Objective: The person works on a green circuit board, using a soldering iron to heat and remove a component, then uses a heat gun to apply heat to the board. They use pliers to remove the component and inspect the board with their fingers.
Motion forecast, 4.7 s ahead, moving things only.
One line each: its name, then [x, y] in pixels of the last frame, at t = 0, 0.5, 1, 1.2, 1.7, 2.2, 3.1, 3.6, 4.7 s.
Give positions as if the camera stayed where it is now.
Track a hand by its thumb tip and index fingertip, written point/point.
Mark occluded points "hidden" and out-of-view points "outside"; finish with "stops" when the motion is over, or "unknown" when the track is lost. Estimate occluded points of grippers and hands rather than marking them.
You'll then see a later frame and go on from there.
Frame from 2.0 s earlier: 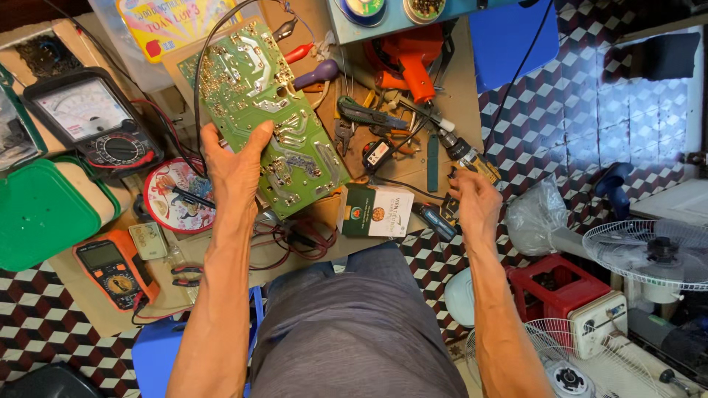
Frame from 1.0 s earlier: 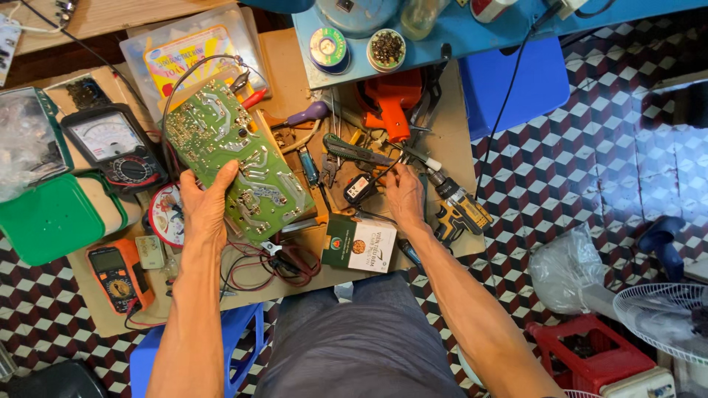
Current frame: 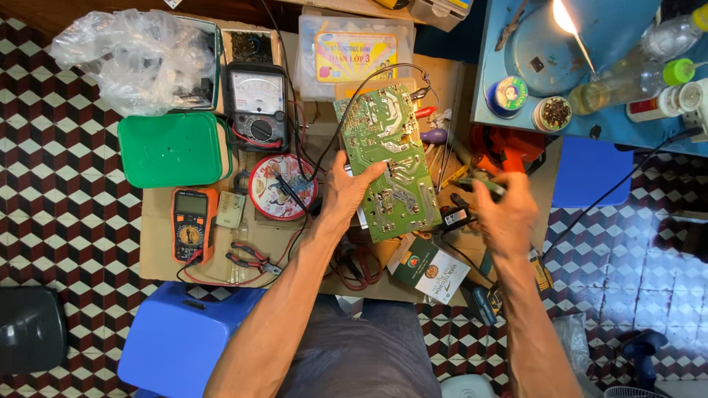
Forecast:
green circuit board: [387, 160] [398, 157] [390, 149] stops
green-handled utility knife: [481, 186] [485, 198] [411, 182] [409, 181] [408, 181] [414, 192] [408, 178] [408, 178] [404, 171]
left hand: [382, 167]/[364, 154] [391, 170]/[378, 153] [392, 157]/[376, 145] [392, 156]/[376, 145] [393, 155]/[377, 141] [394, 156]/[373, 141] stops
right hand: [479, 187]/[497, 183] [468, 199]/[470, 185] [418, 182]/[416, 170] [417, 181]/[413, 170] [411, 180]/[407, 169] [417, 175]/[409, 168] [404, 176]/[411, 163] [413, 175]/[410, 165] [404, 170]/[410, 156]

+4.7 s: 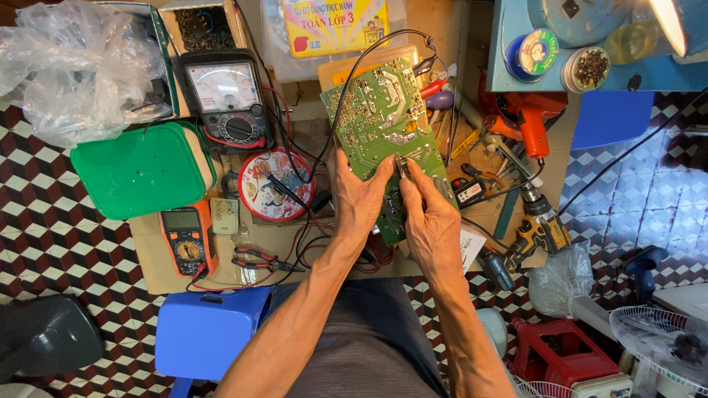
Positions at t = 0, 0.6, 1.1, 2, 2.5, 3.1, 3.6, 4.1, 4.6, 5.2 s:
green circuit board: [386, 146] [387, 147] [386, 145] [385, 144] [384, 143] [384, 141] [395, 144] [406, 152] [412, 155] [412, 152]
green-handled utility knife: [406, 182] [405, 186] [403, 184] [403, 179] [404, 177] [403, 179] [505, 228] [510, 224] stops
left hand: [393, 158]/[360, 136] [394, 159]/[357, 132] [393, 158]/[359, 134] [392, 157]/[358, 132] [391, 158]/[356, 132] [393, 157]/[357, 133] [408, 160]/[372, 140] [417, 165]/[385, 138] [420, 163]/[391, 137] [421, 157]/[390, 136]
right hand: [406, 182]/[411, 160] [410, 183]/[412, 162] [408, 182]/[411, 163] [406, 181]/[409, 159] [404, 183]/[412, 159] [410, 181]/[410, 160] [505, 230]/[505, 232] [488, 200]/[503, 178] [465, 166]/[470, 150] [427, 117]/[423, 104]

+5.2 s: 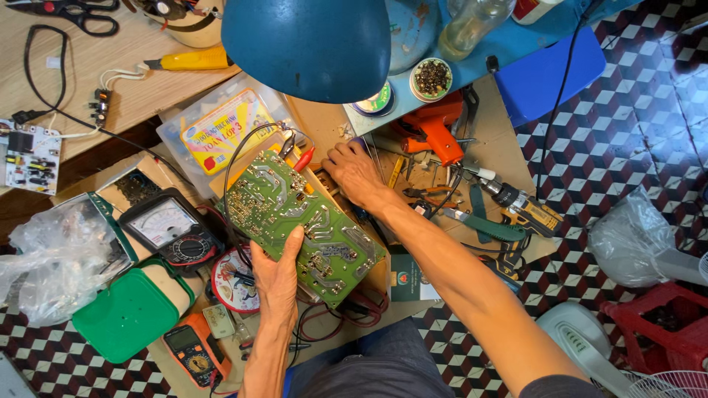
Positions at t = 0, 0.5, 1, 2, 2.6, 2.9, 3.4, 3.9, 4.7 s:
green circuit board: [301, 224] [296, 225] [303, 221] [298, 218] [285, 233] [286, 216] stops
black-handled scissors: [334, 307] [334, 307] [334, 307] [334, 307] [334, 307] [325, 291] [319, 295] [326, 321] [328, 320]
red and black test leads: [341, 318] [341, 318] [341, 318] [341, 318] [341, 318] [341, 318] [308, 325] [334, 317] [335, 324]
left hand: [297, 231]/[279, 219] [294, 230]/[276, 220] [296, 227]/[277, 219] [295, 229]/[272, 215] [260, 256]/[254, 237] [243, 330]/[245, 319] [306, 333]/[302, 317] [307, 322]/[306, 309] [315, 321]/[309, 308]
right hand: [338, 172]/[328, 164] [356, 155]/[350, 145] [338, 161]/[331, 154] [488, 314]/[505, 292] [372, 321]/[374, 315] [352, 321]/[354, 312] [340, 302]/[339, 289] [351, 275]/[351, 278] [366, 280]/[371, 274]

